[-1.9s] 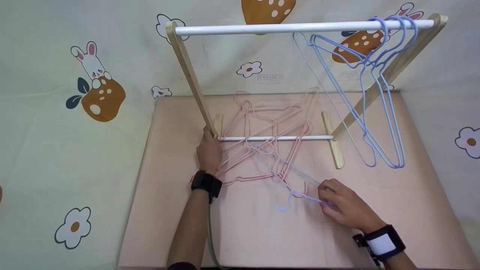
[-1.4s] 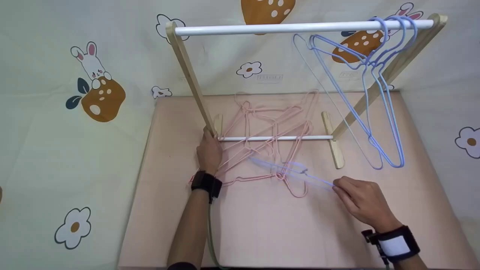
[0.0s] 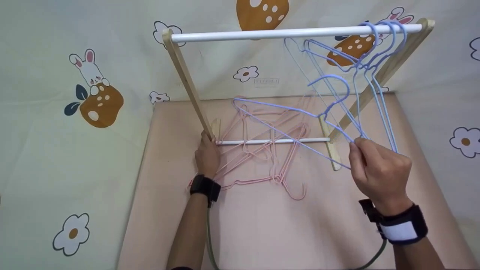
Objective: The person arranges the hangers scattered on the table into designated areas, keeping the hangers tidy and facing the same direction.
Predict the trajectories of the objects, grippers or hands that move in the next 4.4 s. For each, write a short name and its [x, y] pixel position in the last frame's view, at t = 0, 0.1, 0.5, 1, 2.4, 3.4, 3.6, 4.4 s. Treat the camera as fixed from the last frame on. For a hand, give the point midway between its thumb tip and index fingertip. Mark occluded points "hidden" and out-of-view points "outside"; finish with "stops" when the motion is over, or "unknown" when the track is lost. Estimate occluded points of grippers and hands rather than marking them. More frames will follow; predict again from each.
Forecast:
blue wire hanger: [315, 129] [318, 120] [332, 89] [336, 84] [344, 81] [337, 82] [340, 83] [337, 87]
right hand: [353, 149] [357, 142] [370, 118] [365, 104] [366, 107] [354, 109] [358, 107] [367, 106]

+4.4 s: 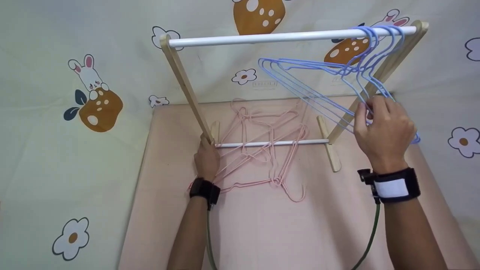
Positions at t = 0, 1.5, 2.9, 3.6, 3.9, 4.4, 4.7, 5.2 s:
left hand: [207, 142] [207, 142] [207, 142] [206, 140] [208, 148] [221, 173] [218, 174] [213, 173]
right hand: [364, 108] [353, 118] [336, 142] [331, 140] [330, 142] [332, 144] [328, 143] [328, 142]

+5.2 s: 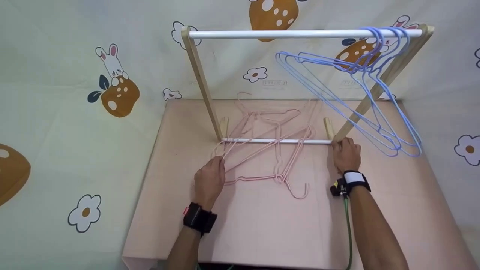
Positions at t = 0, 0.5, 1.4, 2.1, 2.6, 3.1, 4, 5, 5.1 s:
pink wire hanger: [235, 143] [232, 133] [225, 98] [213, 83] [214, 84] [217, 86] stops
left hand: [220, 164] [208, 157] [188, 124] [176, 101] [179, 106] [180, 107] [185, 112] [258, 147] [262, 153]

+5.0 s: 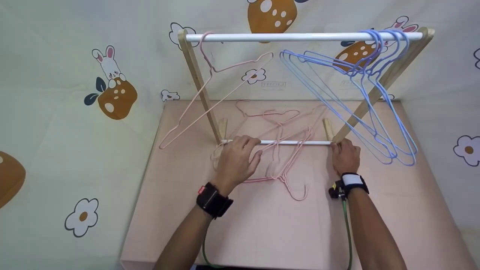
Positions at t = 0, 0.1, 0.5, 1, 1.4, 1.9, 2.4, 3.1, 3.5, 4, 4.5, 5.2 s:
pink wire hanger: [289, 136] [289, 136] [289, 136] [289, 136] [288, 137] [283, 132] [274, 129] [259, 122] [251, 112] [249, 108] [242, 106] [239, 104]
left hand: [257, 149] [261, 154] [270, 162] [273, 164] [271, 164] [259, 160] [244, 160] [224, 162] [214, 159] [205, 155] [195, 152] [189, 152]

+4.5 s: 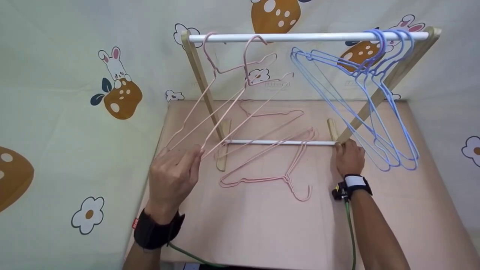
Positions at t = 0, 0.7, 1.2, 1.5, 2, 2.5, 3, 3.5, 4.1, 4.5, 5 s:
pink wire hanger: [245, 106] [242, 104] [230, 95] [226, 95] [224, 95] [223, 95] [225, 95] stops
left hand: [198, 152] [192, 151] [186, 143] [184, 138] [183, 138] [185, 141] [181, 138] [179, 137] [185, 137] [212, 146] [234, 145]

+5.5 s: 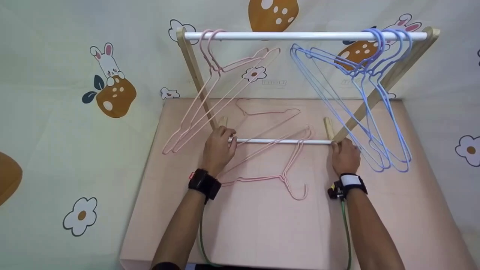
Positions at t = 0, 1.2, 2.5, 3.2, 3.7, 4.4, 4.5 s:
pink wire hanger: [253, 125] [254, 124] [258, 122] [265, 123] [269, 121] [274, 121] [275, 121]

